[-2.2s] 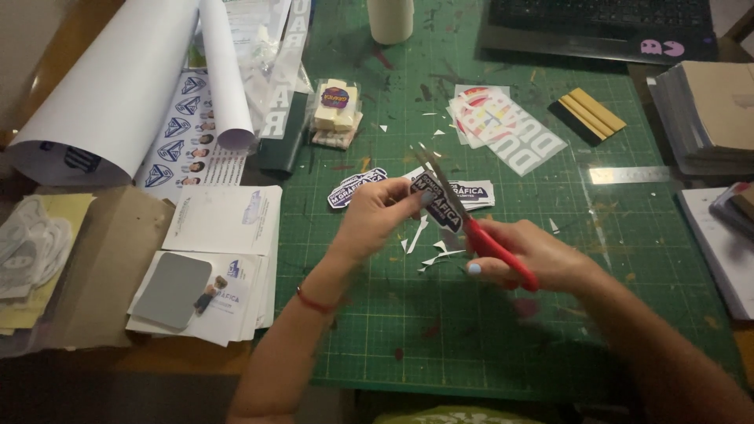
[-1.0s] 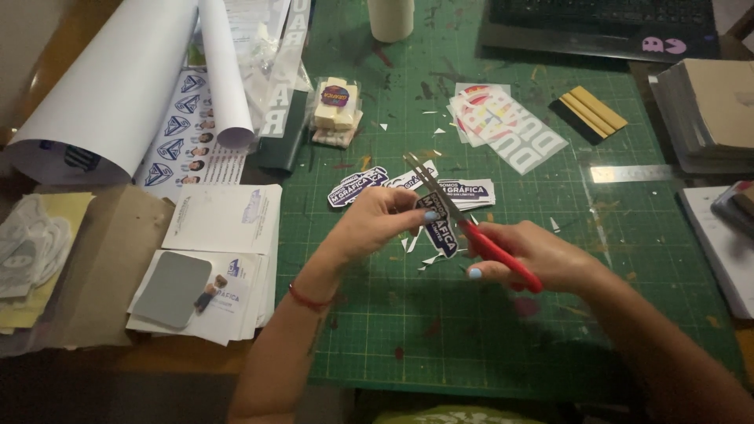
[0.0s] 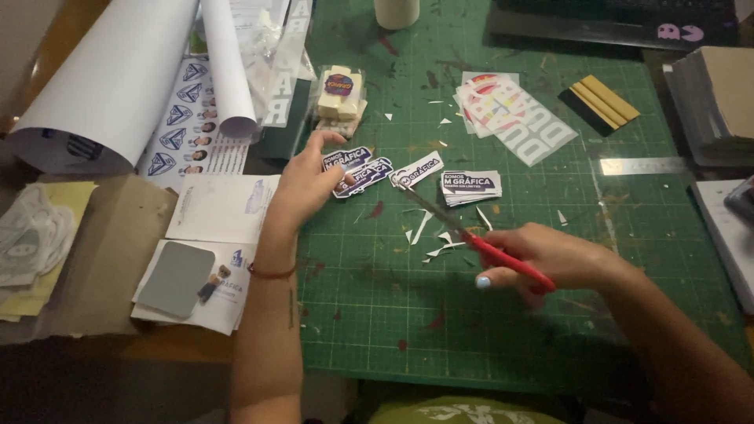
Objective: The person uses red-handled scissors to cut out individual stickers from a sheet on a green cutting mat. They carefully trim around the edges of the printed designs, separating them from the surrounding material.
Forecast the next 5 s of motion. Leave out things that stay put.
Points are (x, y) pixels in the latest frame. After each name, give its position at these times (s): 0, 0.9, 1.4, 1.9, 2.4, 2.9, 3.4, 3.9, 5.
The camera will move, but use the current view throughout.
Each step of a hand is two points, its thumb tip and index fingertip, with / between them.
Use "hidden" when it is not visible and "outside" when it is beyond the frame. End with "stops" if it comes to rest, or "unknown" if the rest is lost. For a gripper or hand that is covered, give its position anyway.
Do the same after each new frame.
red-handled scissors: (469, 237) (507, 211) (517, 196) (516, 194) (517, 182) (476, 213) (469, 221) (471, 216) (472, 214)
navy M GRÁFICA sticker: (346, 160) (354, 188) stops
navy M GRÁFICA sticker: (470, 184) (470, 184) (470, 184) (480, 185) (459, 133) (447, 150) (431, 180) (434, 183) (411, 172)
left hand: (341, 177)/(344, 143) (457, 201)/(453, 175) (464, 195)/(455, 180) (465, 189)/(466, 179) (451, 141)/(450, 168) (452, 178)/(441, 198) (447, 196)/(448, 213) (451, 197)/(455, 208) (423, 197)/(429, 214)
right hand: (482, 277)/(483, 275) (526, 255)/(503, 252) (534, 239)/(511, 239) (534, 230)/(504, 224) (522, 218)/(508, 221) (460, 262)/(463, 254) (459, 263)/(461, 257) (462, 260)/(456, 249) (464, 261)/(465, 252)

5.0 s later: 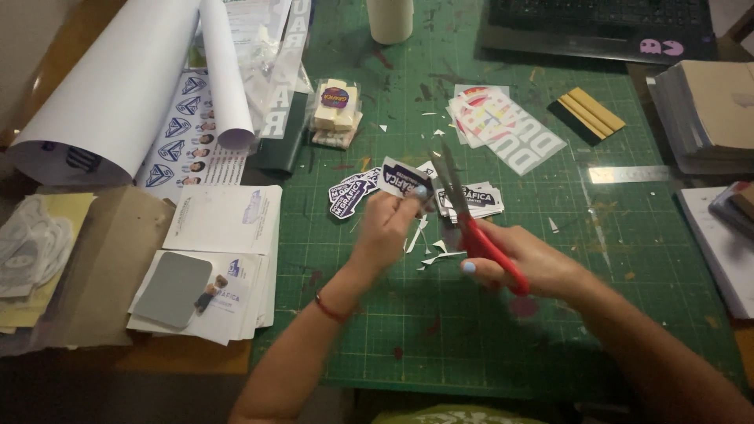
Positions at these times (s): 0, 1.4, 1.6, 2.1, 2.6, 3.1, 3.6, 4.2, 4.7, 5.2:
navy M GRÁFICA sticker: (406, 180) (444, 186) (444, 185) (438, 187) (437, 188) (441, 194) (447, 199) (445, 204) (443, 205) (454, 216)
left hand: (419, 206)/(425, 222) (433, 210)/(426, 212) (432, 209)/(427, 211) (442, 213)/(440, 222) (443, 219)/(449, 226) (452, 223)/(455, 233) (455, 226)/(455, 232) (438, 216)/(444, 227) (437, 218)/(442, 228) (449, 226)/(459, 234)

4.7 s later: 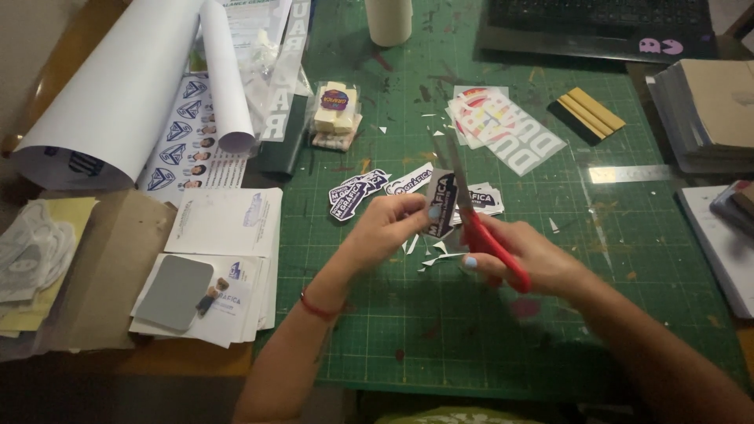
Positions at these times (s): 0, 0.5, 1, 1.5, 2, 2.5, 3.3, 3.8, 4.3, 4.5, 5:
red-handled scissors: (470, 218) (471, 219) (464, 220) (466, 219) (468, 218) (464, 226) (464, 225) (467, 220) (462, 228) stops
navy M GRÁFICA sticker: (442, 205) (454, 216) (427, 195) (428, 198) (428, 198) (418, 198) (418, 198) (414, 191) (406, 180) stops
left hand: (436, 219)/(441, 229) (448, 227)/(459, 234) (421, 197)/(428, 176) (416, 196)/(430, 179) (416, 196)/(433, 178) (408, 194)/(427, 181) (410, 197)/(429, 184) (419, 198)/(392, 161) (398, 176)/(401, 190) (398, 173)/(400, 187) (401, 176)/(400, 194)
right hand: (464, 263)/(462, 253) (461, 262)/(454, 258) (456, 263)/(454, 259) (457, 263)/(453, 251) (456, 262)/(455, 251) (456, 270)/(459, 256) (456, 268)/(460, 257) (463, 268)/(466, 257) (460, 275)/(462, 262) stops

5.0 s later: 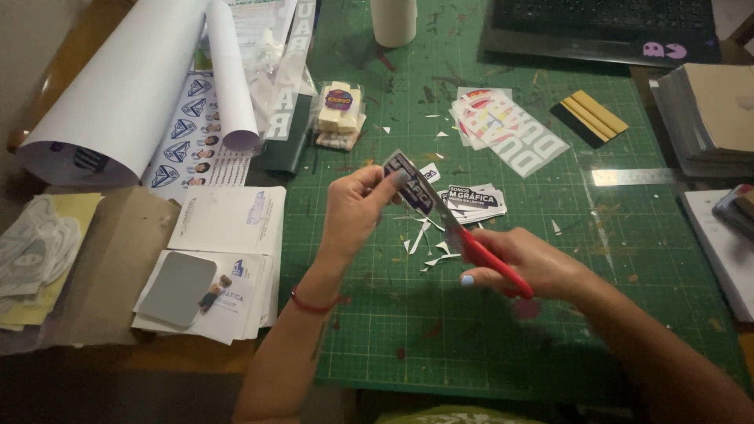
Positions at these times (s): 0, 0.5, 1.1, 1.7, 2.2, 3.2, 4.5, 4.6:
red-handled scissors: (462, 233) (464, 230) (467, 227) (466, 236) (465, 238) (467, 231) (489, 211) (499, 200)
navy M GRÁFICA sticker: (409, 184) (434, 199) (444, 201) (443, 240) (440, 244) (350, 187) (364, 182) (362, 183)
left hand: (404, 175)/(403, 193) (430, 193)/(425, 212) (437, 196)/(438, 210) (442, 231)/(434, 245) (441, 235)/(433, 248) (337, 189)/(333, 175) (370, 194)/(364, 158) (383, 196)/(382, 162)
right hand: (463, 277)/(466, 267) (458, 276)/(460, 260) (455, 273)/(455, 262) (459, 285)/(460, 267) (461, 285)/(463, 266) (470, 279)/(473, 267) (487, 254)/(486, 248) (490, 245)/(489, 237)

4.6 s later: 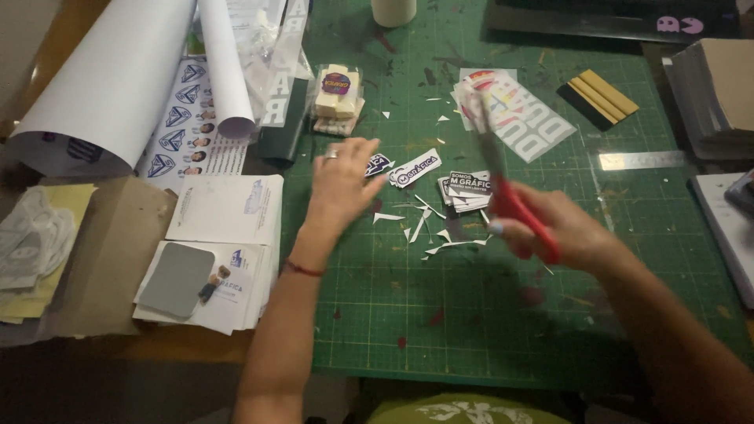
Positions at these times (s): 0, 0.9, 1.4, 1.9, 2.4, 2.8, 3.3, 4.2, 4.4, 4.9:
red-handled scissors: (501, 186) (481, 182) (479, 182) (488, 174) (490, 191) (506, 190) (488, 181) (463, 212) stops
navy M GRÁFICA sticker: (360, 170) (339, 176) stops
navy M GRÁFICA sticker: (471, 184) (449, 173) (450, 179) (465, 197) (459, 209) (465, 211) (432, 176) (425, 172) stops
left hand: (383, 184)/(381, 148) (444, 212)/(451, 190) (452, 213)/(455, 203) (450, 206)/(456, 188) (458, 214)/(448, 207) (457, 218)/(458, 217) (432, 189)/(430, 207) (440, 188)/(428, 218) (440, 191)/(433, 223) (439, 191)/(437, 222)
right hand: (491, 233)/(490, 224) (497, 205)/(489, 169) (508, 208)/(492, 172) (507, 205)/(494, 170) (498, 205)/(489, 173) (492, 204)/(494, 166) (471, 222)/(464, 202) (453, 258)/(448, 247) stops

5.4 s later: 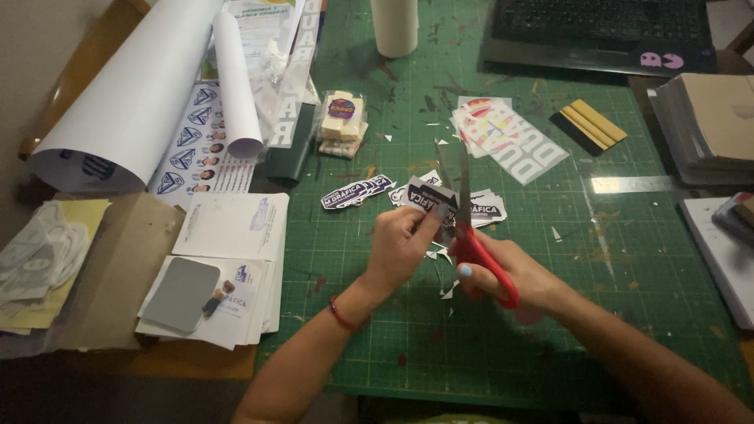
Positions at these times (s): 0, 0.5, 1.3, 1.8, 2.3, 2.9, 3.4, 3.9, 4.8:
navy M GRÁFICA sticker: (432, 200) (427, 192) (433, 191) (446, 192) (447, 191) (444, 192) (448, 200) (444, 211) (447, 212)
left hand: (442, 209)/(441, 239) (439, 206)/(439, 228) (430, 217)/(426, 217) (434, 214)/(432, 216) (447, 218)/(445, 231) (456, 221)/(457, 239) (462, 229)/(460, 240) (437, 205)/(440, 216) (439, 207)/(443, 214)
right hand: (460, 268)/(451, 266) (459, 269)/(456, 265) (459, 284)/(462, 265) (457, 286)/(463, 268) (460, 279)/(455, 263) (457, 270)/(450, 268) (462, 269)/(454, 264) (454, 273)/(450, 268) (454, 271)/(453, 265)

